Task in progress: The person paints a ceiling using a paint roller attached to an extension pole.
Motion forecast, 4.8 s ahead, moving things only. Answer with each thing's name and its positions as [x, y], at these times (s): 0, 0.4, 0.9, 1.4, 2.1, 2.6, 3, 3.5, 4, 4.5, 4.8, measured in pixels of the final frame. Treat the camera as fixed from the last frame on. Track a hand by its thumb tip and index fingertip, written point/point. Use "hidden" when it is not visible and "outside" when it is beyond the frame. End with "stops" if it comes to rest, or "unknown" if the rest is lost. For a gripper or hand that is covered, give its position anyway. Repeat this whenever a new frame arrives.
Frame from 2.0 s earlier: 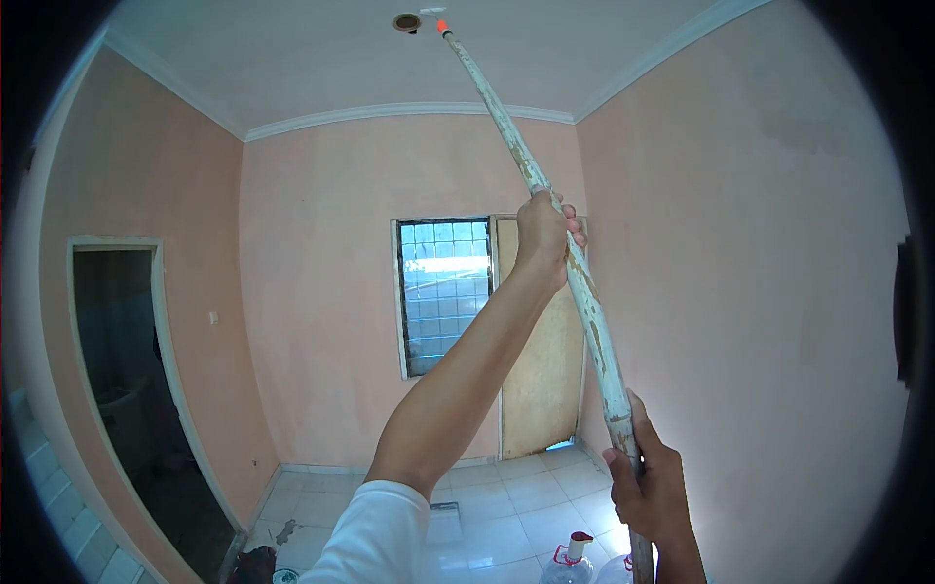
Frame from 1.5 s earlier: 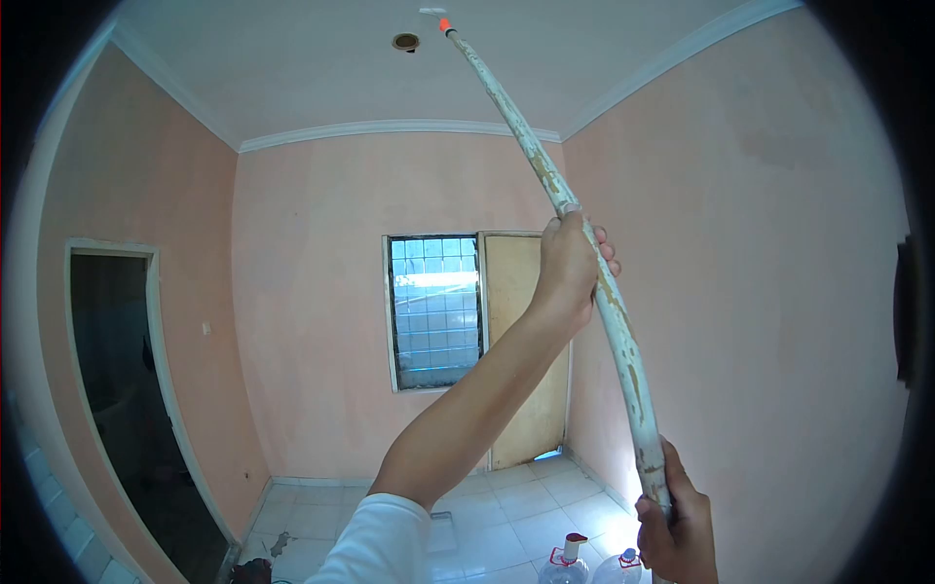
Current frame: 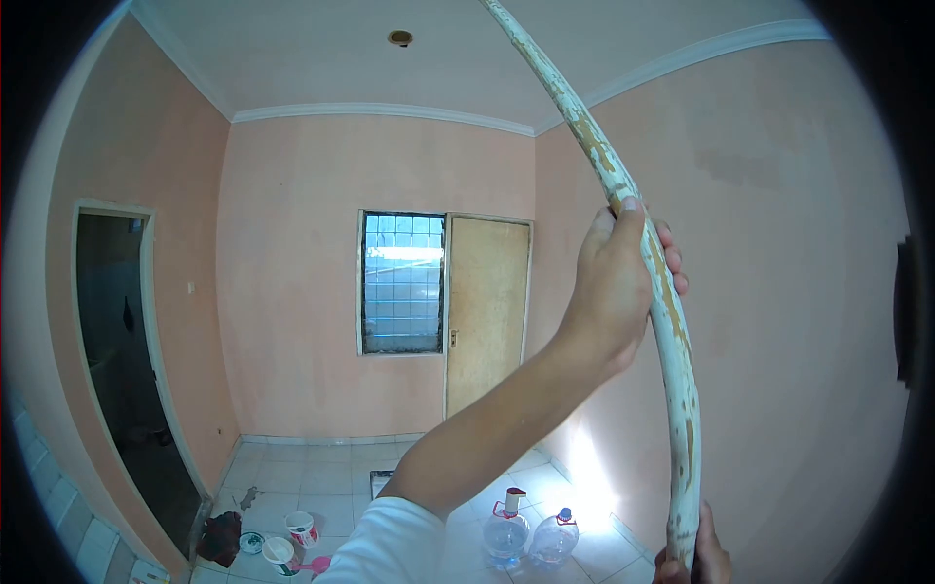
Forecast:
paint roller on bamboo extension pole: [625, 197] [653, 235] [737, 343] [807, 406] [742, 326] [705, 259] [712, 285] [643, 223] [624, 222] [617, 227] [608, 219]
left hand: [630, 200]/[655, 214] [636, 214]/[657, 222] [680, 240]/[704, 259] [714, 227]/[748, 260] [690, 237]/[712, 268] [674, 228]/[695, 250] [665, 225]/[683, 245] [631, 216]/[645, 232] [616, 211]/[628, 226] [607, 216]/[619, 229] [603, 214]/[612, 229]
right hand: [670, 556]/[689, 498] [688, 545]/[704, 481] outside/[733, 563] unknown

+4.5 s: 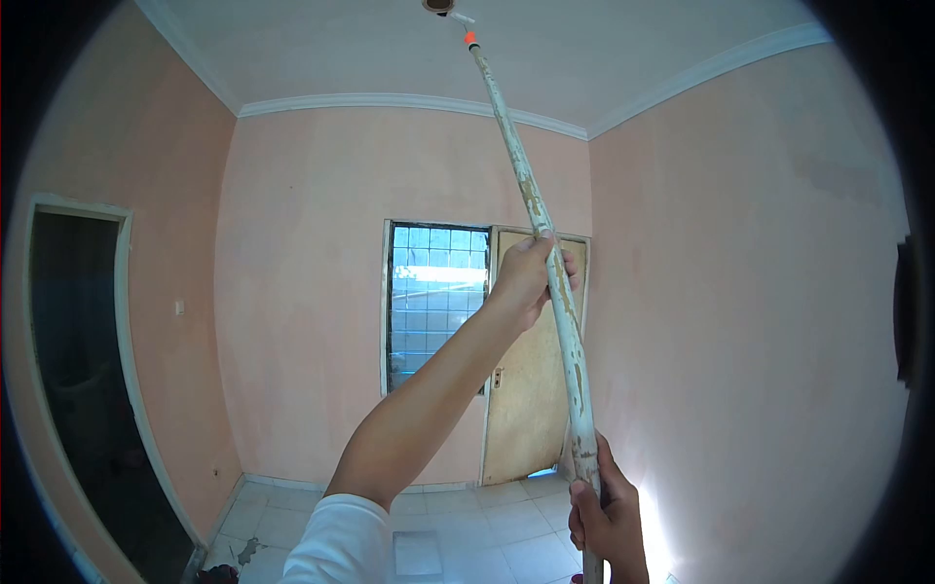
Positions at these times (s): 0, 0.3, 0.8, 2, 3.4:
paint roller on bamboo extension pole: [549, 241] [544, 235] [541, 238] [545, 238] [528, 248]
left hand: [548, 231]/[563, 242] [544, 230]/[557, 242] [544, 231]/[554, 246] [551, 233]/[565, 247] [536, 263]/[547, 271]
right hand: [576, 486]/[591, 438] [573, 485]/[586, 437] [569, 477]/[579, 430] [577, 501]/[591, 458] [565, 511]/[578, 469]

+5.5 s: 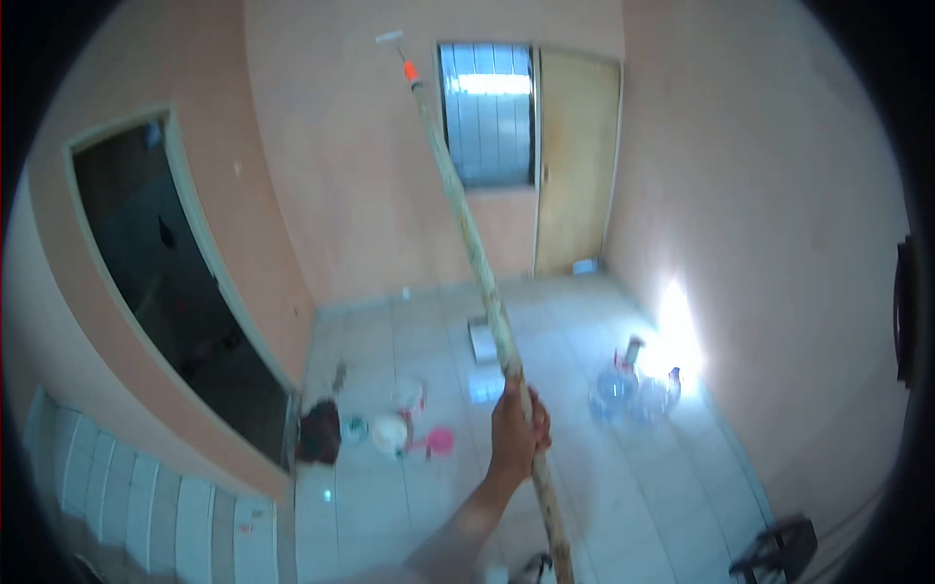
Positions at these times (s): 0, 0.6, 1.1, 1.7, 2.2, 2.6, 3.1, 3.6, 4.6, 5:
paint roller on bamboo extension pole: [503, 339] [550, 482] [548, 467] [534, 405] [533, 395] [539, 400] [551, 431] [548, 431] [566, 451] [562, 442]
left hand: [508, 380]/[533, 400] [556, 502]/[572, 515] [552, 489]/[565, 500] [537, 422]/[549, 433] [537, 409]/[548, 419] [545, 413]/[556, 421] [557, 450]/[570, 460] [553, 449]/[565, 461] [578, 475]/[589, 486] [570, 462]/[583, 473]
right hand: outside/[564, 583] outside/[594, 575] [571, 572]/[582, 546] [554, 476]/[563, 456] [554, 452]/[562, 438] [565, 458]/[570, 440] [581, 501]/[587, 483] [573, 494]/[580, 478] [606, 529]/[612, 509] [597, 511]/[602, 491]

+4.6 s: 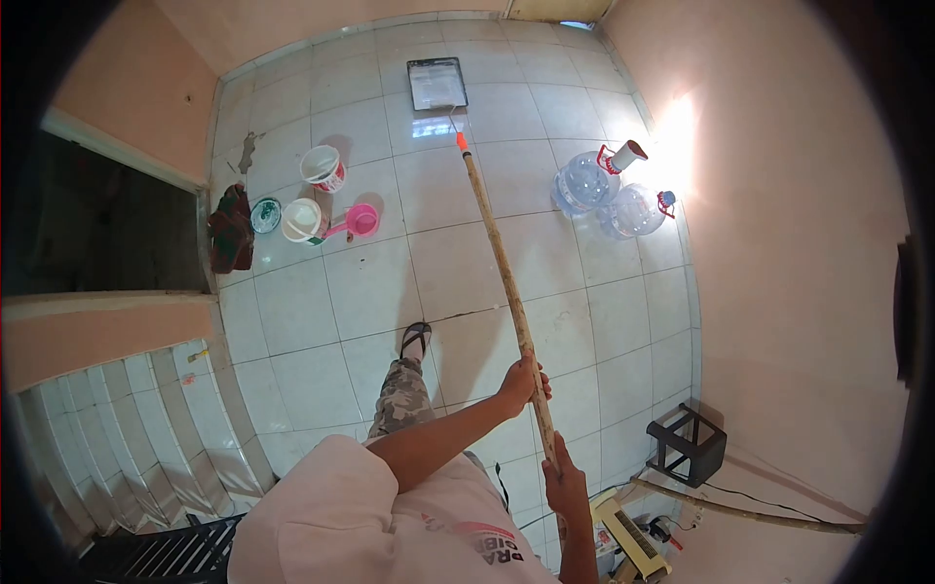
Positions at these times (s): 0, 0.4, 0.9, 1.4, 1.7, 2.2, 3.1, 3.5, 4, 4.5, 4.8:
paint roller on bamboo extension pole: [517, 312] [514, 294] [511, 291] [505, 281] [501, 258] [505, 284] [515, 294] [507, 290] [501, 276] [490, 263] [493, 300]
left hand: [527, 350]/[539, 369] [520, 321]/[534, 340] [518, 322]/[532, 341] [514, 311]/[526, 332] [510, 279]/[522, 303] [516, 312]/[528, 334] [527, 331]/[538, 352] [516, 315]/[528, 338] [511, 302]/[523, 326] [498, 284]/[510, 306] [500, 316]/[511, 339]
right hand: [546, 465]/[560, 433] [541, 431]/[554, 400] [539, 434]/[552, 403] [531, 422]/[544, 392] [531, 390]/[540, 359] [534, 423]/[544, 393] [544, 448]/[558, 416] [534, 426]/[546, 397] [529, 416]/[541, 387] [513, 393]/[525, 364] [512, 427]/[523, 400]

